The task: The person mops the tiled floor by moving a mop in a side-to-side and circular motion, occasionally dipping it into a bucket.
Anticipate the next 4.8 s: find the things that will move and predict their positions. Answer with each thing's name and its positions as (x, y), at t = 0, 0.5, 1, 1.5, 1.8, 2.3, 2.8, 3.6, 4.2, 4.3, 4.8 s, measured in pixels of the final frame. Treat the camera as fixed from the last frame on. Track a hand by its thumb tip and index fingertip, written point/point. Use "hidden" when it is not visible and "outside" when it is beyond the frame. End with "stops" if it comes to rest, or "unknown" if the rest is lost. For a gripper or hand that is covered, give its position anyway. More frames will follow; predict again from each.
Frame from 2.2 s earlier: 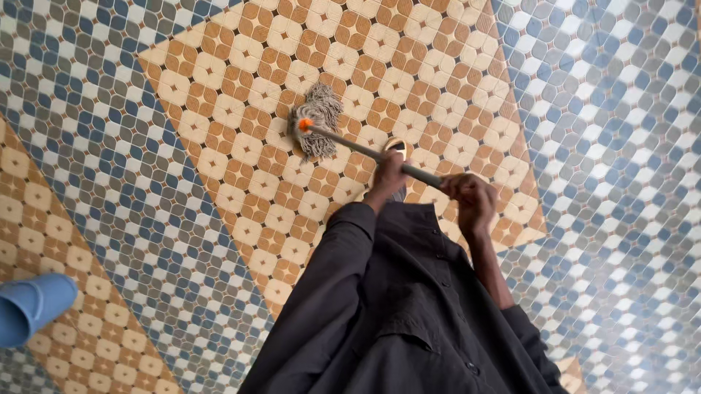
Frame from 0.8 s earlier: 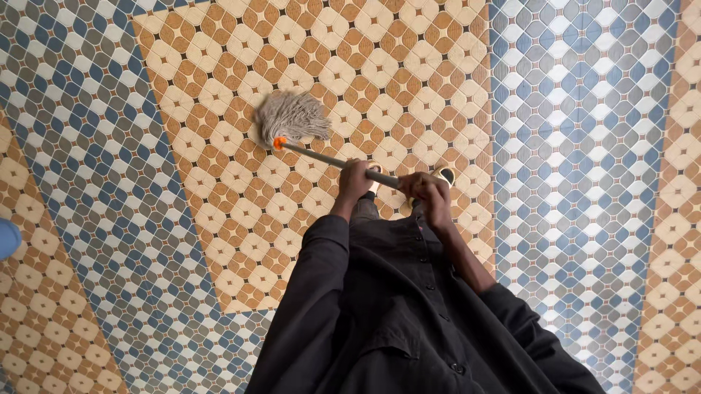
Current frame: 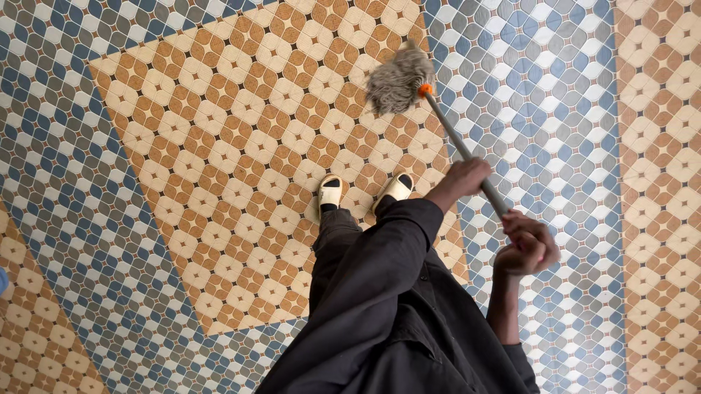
grey string mop with orange collar: (448, 126) (382, 152) (383, 173) (474, 159) (428, 176) (305, 209) (355, 197) (477, 179) (433, 187) (454, 178) (597, 118)
left hand: (488, 181)/(484, 177) (431, 185)/(429, 180) (441, 183)/(429, 190) (517, 209)/(517, 205) (482, 224)/(485, 219) (367, 218)/(360, 215) (409, 202)/(406, 200) (519, 212)/(517, 204) (462, 191)/(458, 187) (488, 188)/(487, 184) (610, 178)/(617, 171)
right hand: (531, 235)/(516, 241) (511, 202)/(495, 209) (510, 204)/(499, 215) (587, 269)/(568, 278) (567, 286)/(548, 294) (409, 243)/(401, 254) (460, 247)/(454, 255) (645, 253)/(621, 260) (549, 217)/(541, 223) (585, 221)/(573, 228) outside

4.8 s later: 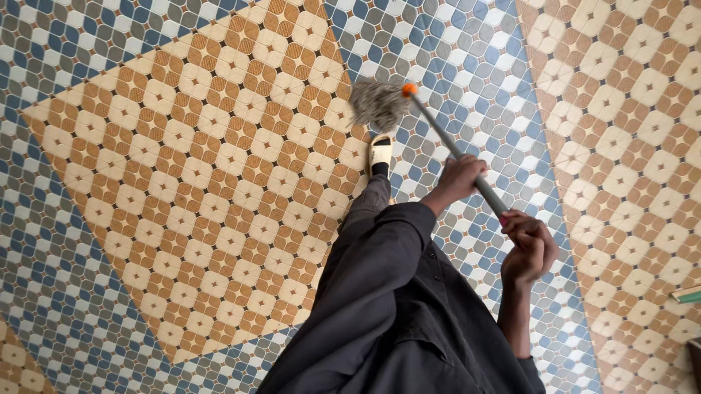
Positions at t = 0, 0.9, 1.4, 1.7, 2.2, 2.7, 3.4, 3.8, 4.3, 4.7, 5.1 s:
grey string mop with orange collar: (437, 128) (352, 99) (409, 69) (499, 35) (498, 61) (429, 102) (598, 44) (534, 66) (433, 109) (484, 98) (543, 109)
left hand: (479, 180)/(482, 173) (409, 139)/(407, 137) (471, 96)/(457, 101) (559, 77)/(547, 78) (547, 103)/(546, 100) (476, 115)/(464, 119) (630, 95)/(630, 90) (570, 116)/(572, 113) (488, 123)/(475, 122) (550, 125)/(533, 132) (597, 152)/(598, 151)
right hand: (522, 239)/(512, 235) (477, 145)/(468, 149) (557, 101)/(544, 107) (685, 83)/(664, 92) outside/(688, 103) (576, 89)/(567, 104) outside outside (572, 123)/(566, 134) (651, 136)/(630, 149) outside

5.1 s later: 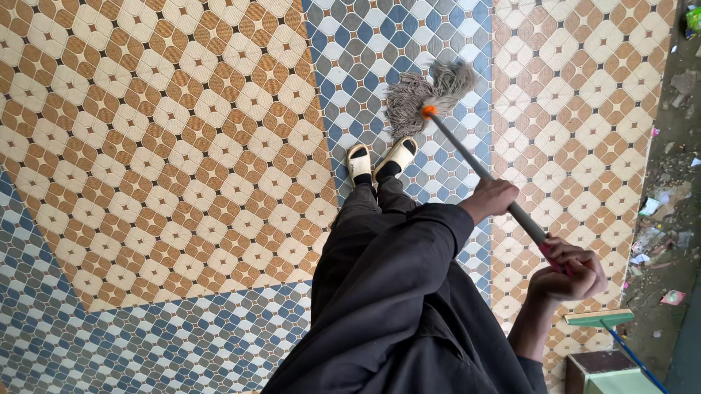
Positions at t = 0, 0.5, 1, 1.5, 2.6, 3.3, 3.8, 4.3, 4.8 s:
grey string mop with orange collar: (463, 151) (375, 145) (436, 135) (592, 125) (544, 64) (578, 65) (458, 88) (558, 94) (483, 119)
left hand: (505, 200)/(507, 199) (425, 179)/(422, 173) (483, 161)/(467, 163) (602, 189)/(602, 181) (571, 118)/(559, 119) (585, 131)/(585, 135) (491, 132)/(484, 128) (580, 157)/(575, 152) (517, 160)/(518, 156)
right hand: (576, 258)/(562, 258) (511, 199)/(493, 209) (575, 187)/(560, 195) outside/(691, 235) outside/(688, 152) outside/(692, 183) (601, 151)/(585, 154) (678, 216)/(660, 214) (627, 205)/(610, 209)

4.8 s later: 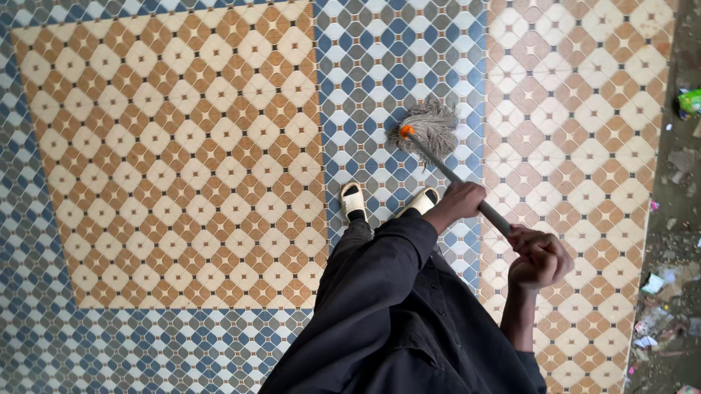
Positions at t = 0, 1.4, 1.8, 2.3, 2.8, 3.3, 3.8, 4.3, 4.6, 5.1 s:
grey string mop with orange collar: (436, 162) (399, 191) (355, 206) (349, 253) (440, 268) (351, 266) (327, 273) (396, 265) (358, 260) (366, 268)
left hand: (477, 206)/(478, 202) (454, 241)/(453, 235) (413, 236)/(409, 229) (401, 260)/(392, 259) (479, 301)/(478, 297) (406, 288)/(407, 286) (393, 284)/(385, 288) (453, 308)/(452, 305) (421, 289)/(421, 288) (425, 283)/(416, 283)
right hand: (541, 250)/(528, 253) (487, 299)/(477, 303) (454, 278)/(440, 284) (436, 325)/(431, 330) (515, 391)/(501, 385) (452, 360)/(444, 365) (422, 355)/(411, 361) outside (464, 368)/(455, 369) (470, 357)/(463, 360)

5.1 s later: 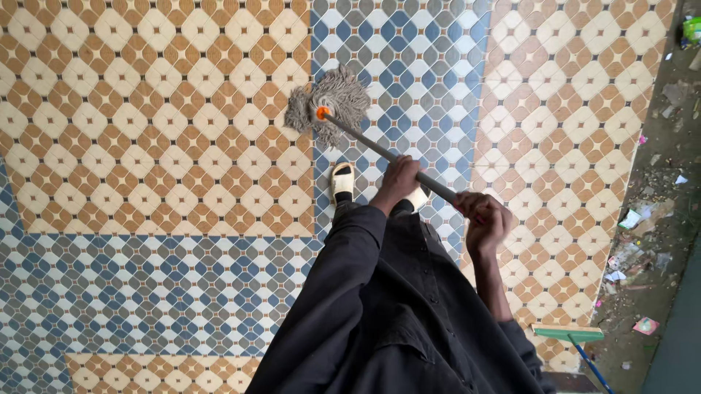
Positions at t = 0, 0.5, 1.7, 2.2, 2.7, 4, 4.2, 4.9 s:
grey string mop with orange collar: (365, 140) (513, 139) (467, 159) (558, 182) (484, 179) (473, 206) (417, 190) (449, 203)
left hand: (426, 171)/(416, 171) (542, 192)/(532, 189) (497, 190)/(488, 190) (566, 236)/(563, 232) (503, 217)/(500, 212) (505, 258)/(506, 254) (451, 231)/(450, 225) (487, 238)/(490, 238)
right hand: (483, 212)/(474, 217) (607, 257)/(591, 258) (590, 237)/(576, 244) (664, 303)/(650, 305) (625, 260)/(606, 266) (616, 332)/(596, 329) (552, 282)/(537, 287) (566, 317)/(549, 322)

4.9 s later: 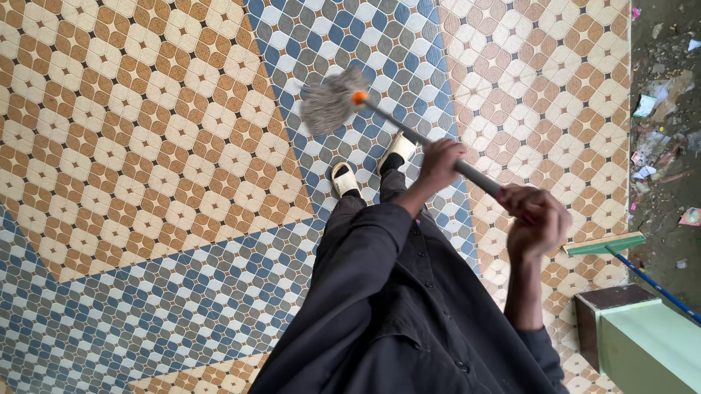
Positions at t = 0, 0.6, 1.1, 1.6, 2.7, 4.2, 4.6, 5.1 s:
grey string mop with orange collar: (402, 127) (432, 121) (308, 151) (351, 152) (376, 139) (360, 159) (277, 174) (245, 187)
left hand: (461, 157)/(465, 155) (475, 164)/(479, 165) (375, 167)/(366, 165) (419, 175)/(415, 172) (435, 172)/(433, 168) (430, 185)/(429, 181) (352, 179)/(348, 178) (315, 187)/(307, 183)
right hand: (541, 204)/(526, 215) (544, 217)/(537, 224) (419, 186)/(412, 198) (476, 210)/(464, 223) (486, 203)/(479, 214) (475, 224)/(470, 233) (378, 202)/(373, 211) (333, 212)/(328, 219)

